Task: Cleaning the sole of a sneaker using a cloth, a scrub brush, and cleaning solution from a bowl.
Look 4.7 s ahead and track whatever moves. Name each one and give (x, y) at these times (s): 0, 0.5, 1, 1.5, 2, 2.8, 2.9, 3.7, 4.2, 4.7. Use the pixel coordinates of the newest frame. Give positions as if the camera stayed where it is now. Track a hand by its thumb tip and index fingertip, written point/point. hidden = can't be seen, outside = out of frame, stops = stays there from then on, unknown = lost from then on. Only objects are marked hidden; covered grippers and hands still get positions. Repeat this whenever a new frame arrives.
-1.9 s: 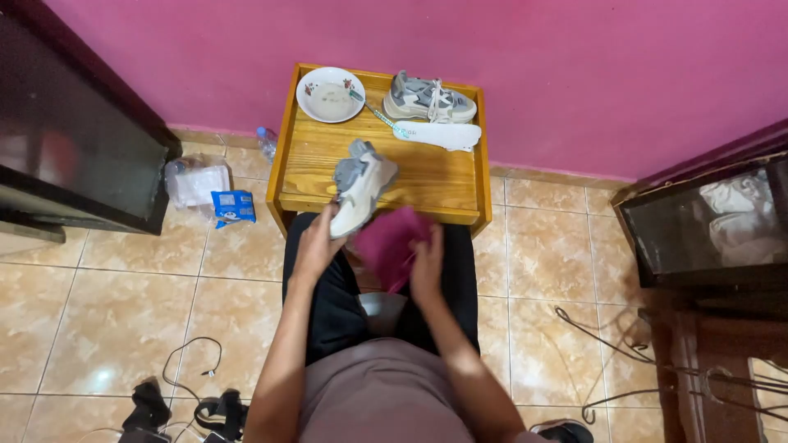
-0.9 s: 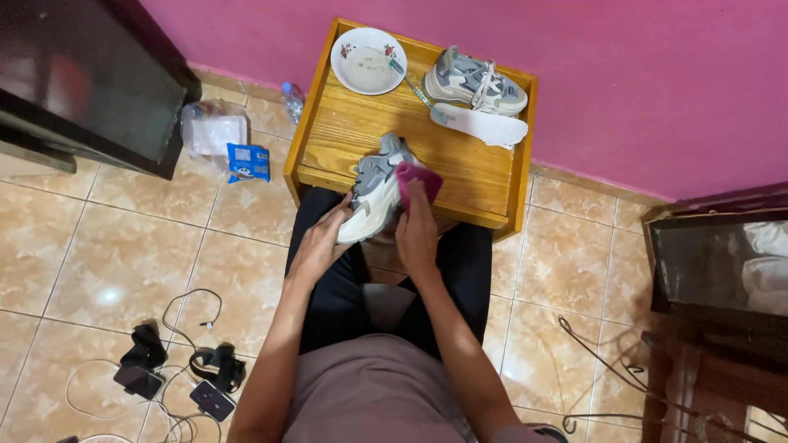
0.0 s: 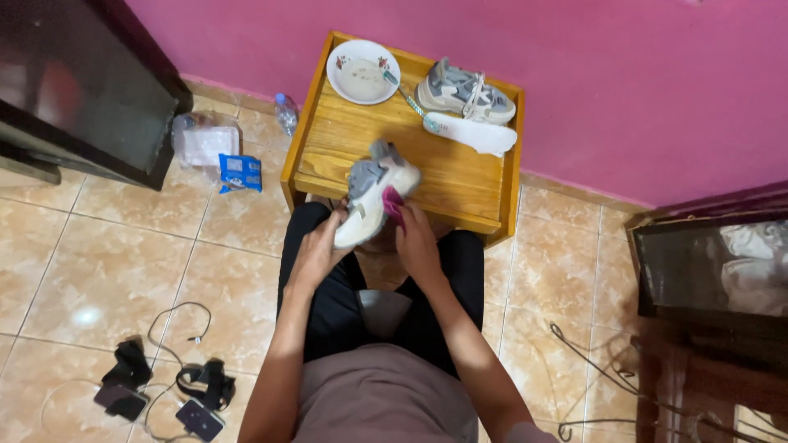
gray and white sneaker: (373, 194) (370, 194) (386, 189) (396, 188) (384, 182) (413, 188) (410, 187) (374, 182) (383, 177) (379, 197)
magenta cloth: (394, 204) (405, 178) (386, 234) (381, 252) (436, 258) (445, 252) (449, 243) (422, 168) (374, 225) (427, 170)
left hand: (357, 243)/(350, 215) (357, 245)/(352, 219) (361, 247)/(369, 216) (367, 238)/(386, 206) (414, 227)/(424, 213) (388, 151)/(384, 143) (384, 147)/(376, 145) (375, 214)/(337, 167) (369, 224)/(342, 175) (367, 230)/(348, 187)
right hand: (401, 224)/(397, 206) (399, 209)/(400, 175) (392, 265)/(372, 240) (385, 269)/(372, 244) (463, 253)/(456, 245) (462, 243)/(457, 240) (457, 231)/(458, 227) (420, 198)/(419, 161) (384, 233)/(380, 218) (421, 196)/(429, 165)

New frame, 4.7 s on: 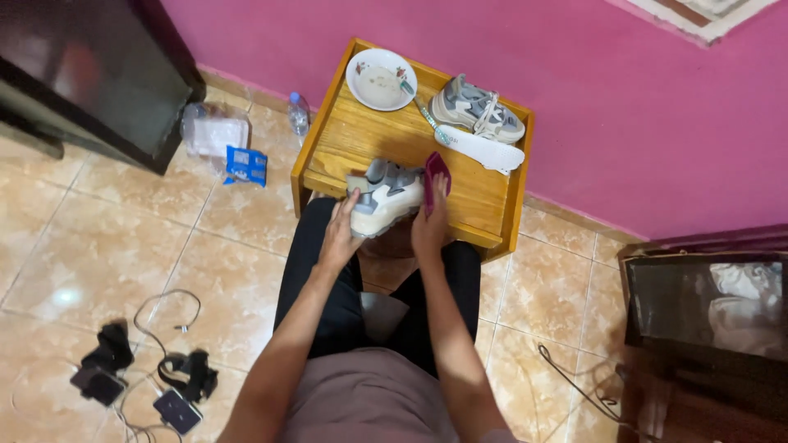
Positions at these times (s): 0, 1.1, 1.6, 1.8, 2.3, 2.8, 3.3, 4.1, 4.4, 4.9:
gray and white sneaker: (387, 199) (390, 180) (382, 187) (380, 188) (375, 178) (387, 181) (369, 182) (381, 194) (377, 187) (409, 189)
magenta cloth: (436, 177) (368, 219) (482, 180) (431, 164) (398, 204) (378, 223) (458, 204) (436, 176) (411, 204) (423, 225)
left hand: (371, 231)/(357, 187) (366, 225)/(350, 179) (370, 220)/(330, 167) (369, 221)/(330, 170) (369, 224)/(331, 176) (366, 224)/(336, 185) (360, 214)/(314, 167) (363, 228)/(347, 196) (369, 226)/(343, 187) (381, 213)/(423, 181)
right hand: (427, 203)/(439, 173) (379, 243)/(362, 225) (481, 172)/(495, 178) (433, 177)/(436, 155) (382, 242)/(384, 200) (370, 261)/(368, 222) (483, 209)/(477, 211) (425, 204)/(440, 174) (395, 233)/(403, 198) (409, 256)/(425, 220)

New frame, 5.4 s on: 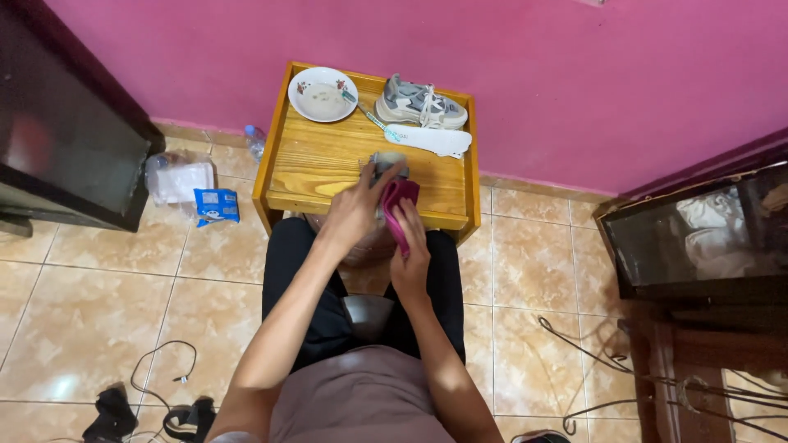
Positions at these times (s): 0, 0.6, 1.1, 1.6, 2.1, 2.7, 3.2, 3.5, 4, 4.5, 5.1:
gray and white sneaker: (387, 175) (390, 184) (358, 187) (359, 184) (352, 176) (339, 184) (273, 192) (305, 186) (313, 184) (320, 186) (322, 205)
magenta cloth: (400, 207) (410, 208) (402, 198) (409, 200) (399, 204) (373, 195) (358, 199) (374, 166) (347, 191) (370, 220) (371, 186)
left hand: (387, 213)/(398, 167) (397, 228)/(404, 172) (385, 226)/(393, 173) (384, 225)/(399, 171) (371, 213)/(374, 185) (350, 217)/(336, 167) (278, 227)/(243, 188) (294, 221)/(265, 185) (318, 220)/(297, 179) (326, 204)/(289, 175) (322, 210)/(291, 198)
right hand: (406, 234)/(394, 204) (415, 238)/(404, 209) (407, 231)/(399, 200) (410, 226)/(405, 195) (380, 226)/(369, 200) (368, 211)/(371, 191) (371, 196)/(385, 193) (375, 166)/(383, 159) (331, 216)/(335, 187) (393, 228)/(399, 223) (363, 208)/(352, 187)

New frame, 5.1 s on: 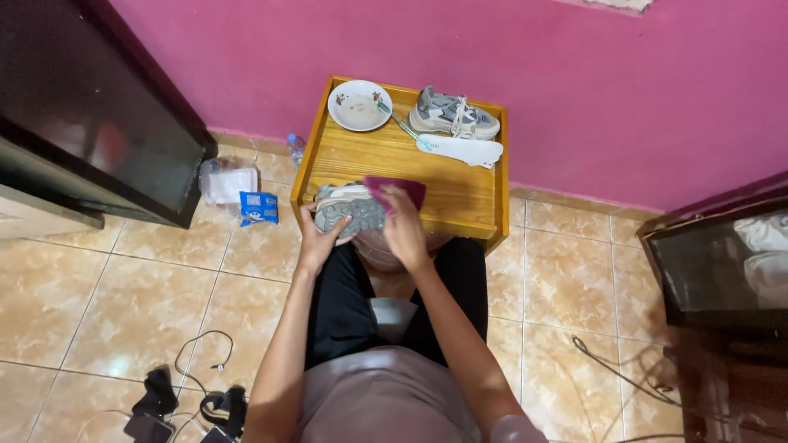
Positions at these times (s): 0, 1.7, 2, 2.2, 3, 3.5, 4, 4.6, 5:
gray and white sneaker: (351, 209) (388, 197) (385, 203) (369, 183) (355, 183) (353, 191) (351, 183) (352, 163) (362, 157)
magenta cloth: (398, 192) (432, 239) (431, 186) (395, 211) (495, 194) stops
teal and white toothbrush: (404, 126) (404, 126) (404, 126) (404, 126) (404, 126) (404, 126) (405, 127) (380, 116) (377, 116)
left hand: (350, 213)/(323, 202) (399, 208)/(376, 181) (383, 186)/(374, 170) (376, 177)/(367, 159) (330, 181)/(320, 173) (318, 194)/(316, 195) (350, 233)/(320, 188) (341, 185)/(320, 168) (336, 170)/(327, 153)
right hand: (390, 213)/(380, 192) (453, 236)/(445, 228) (440, 218)/(436, 202) (408, 237)/(393, 215) (511, 189)/(521, 181) (473, 189)/(487, 169) (414, 142)/(418, 140) (388, 125)/(390, 125) (384, 125)/(387, 124)

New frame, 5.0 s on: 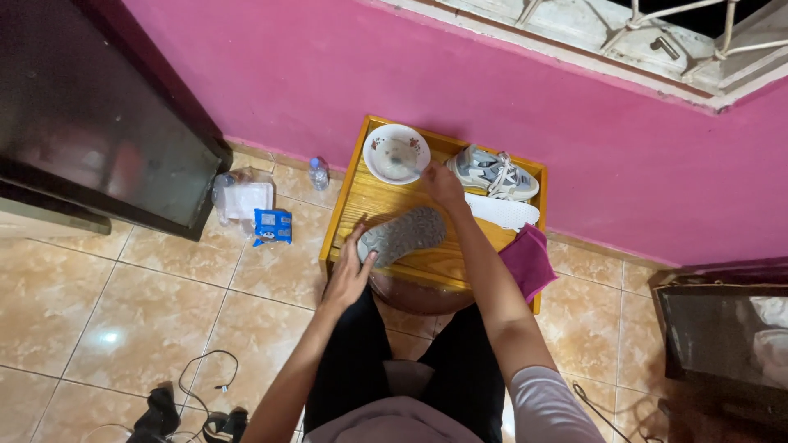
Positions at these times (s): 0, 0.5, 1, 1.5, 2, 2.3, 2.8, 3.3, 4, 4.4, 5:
gray and white sneaker: (401, 235) (416, 231) (405, 263) stops
teal and white toothbrush: (412, 169) (415, 166) (449, 268) (441, 263) (446, 263) (452, 268) (432, 270) (445, 258) (431, 279) (441, 288) (452, 271)
left hand: (373, 250)/(364, 225) (398, 266)/(385, 223) (390, 302)/(381, 254) (394, 309)/(384, 261) (391, 309)/(382, 262) (390, 309)/(380, 263) (391, 307)/(380, 262) stops
right hand: (418, 179)/(420, 176) (425, 174)/(426, 170) (459, 281)/(457, 274) (442, 282)/(443, 277) (449, 280)/(445, 273) (453, 284)/(451, 277) (439, 289)/(437, 278) (446, 285)/(447, 276) (443, 307)/(439, 302) (450, 313)/(446, 312) (455, 289)/(450, 285)

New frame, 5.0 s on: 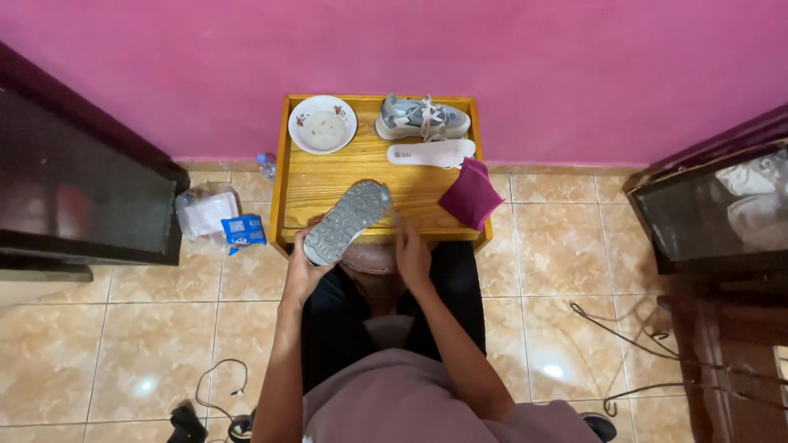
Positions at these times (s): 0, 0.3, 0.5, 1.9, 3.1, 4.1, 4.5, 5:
teal and white toothbrush: (394, 215) (396, 213) (390, 235) (391, 219) (373, 234) (389, 224) (385, 224) (387, 217)
right hand: (400, 231)/(398, 231) (403, 237)/(402, 238) (399, 254)/(396, 252) (401, 244)/(400, 246) (388, 246)/(387, 245) (398, 239)/(396, 240) (397, 241)/(396, 243) (396, 233)/(397, 230)

